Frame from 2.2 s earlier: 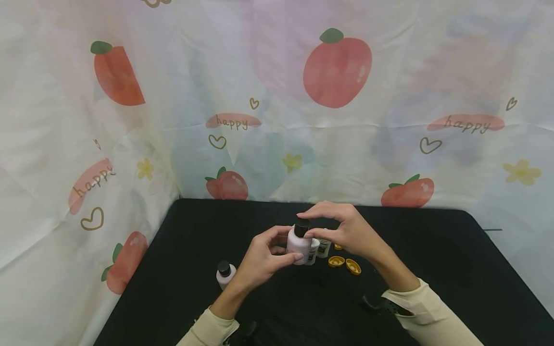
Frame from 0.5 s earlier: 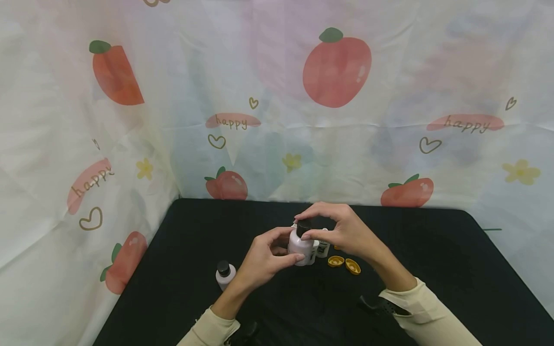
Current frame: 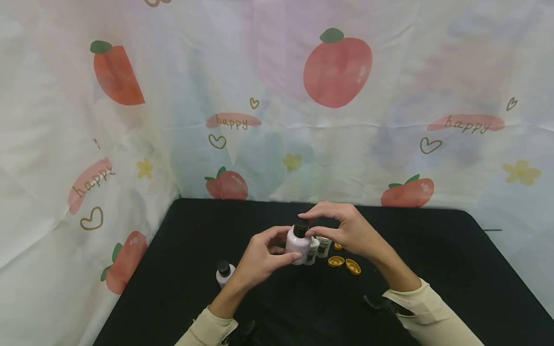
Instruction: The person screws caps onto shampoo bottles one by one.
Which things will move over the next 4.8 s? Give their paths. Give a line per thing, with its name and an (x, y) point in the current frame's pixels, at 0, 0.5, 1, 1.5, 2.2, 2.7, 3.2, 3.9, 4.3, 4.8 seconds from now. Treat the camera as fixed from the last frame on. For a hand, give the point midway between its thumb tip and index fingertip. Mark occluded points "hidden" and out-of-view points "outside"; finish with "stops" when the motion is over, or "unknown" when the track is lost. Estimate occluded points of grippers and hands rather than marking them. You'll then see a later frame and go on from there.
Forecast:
right hand: (316, 226) (314, 229) (313, 229) (313, 228) (312, 231) (310, 226) (310, 227) (308, 225) (309, 227) (302, 234)

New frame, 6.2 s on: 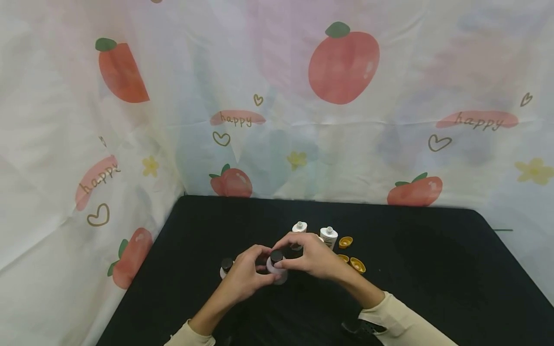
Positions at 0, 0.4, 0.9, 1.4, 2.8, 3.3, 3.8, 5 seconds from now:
pale pink bottle: (278, 271) (272, 273) (267, 276) (264, 279) stops
black screw cap: (276, 257) (272, 261) (267, 265) (264, 269) hidden hidden hidden (264, 271)
left hand: (288, 263) (284, 265) (278, 270) (276, 273) (297, 250) (309, 245) (319, 244) (325, 244)
right hand: (285, 257) (280, 260) (276, 265) (273, 268) (313, 258) (334, 255) (347, 256) (352, 258)

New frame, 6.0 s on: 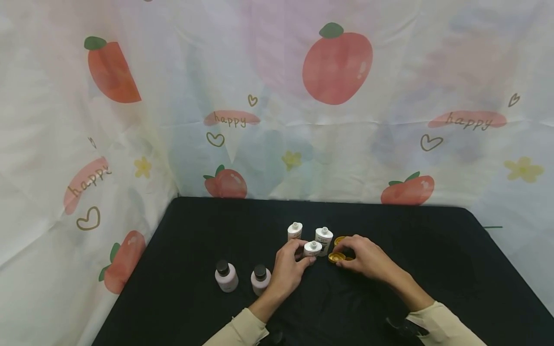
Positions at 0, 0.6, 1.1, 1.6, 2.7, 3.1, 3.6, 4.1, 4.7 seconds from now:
white shampoo bottle: (312, 252) (312, 250) (309, 241) (300, 231) stops
gold oval cap: (337, 257) (340, 243) (342, 234) (337, 227) (321, 217) (319, 212) (310, 203) (304, 205) (305, 206)
left hand: (322, 252) (324, 245) (320, 237) (313, 232) (306, 235) (306, 235) (307, 233) stops
right hand: (345, 257) (348, 244) (349, 235) (344, 228) (330, 216) (328, 212) (322, 204) (315, 205) (314, 207)

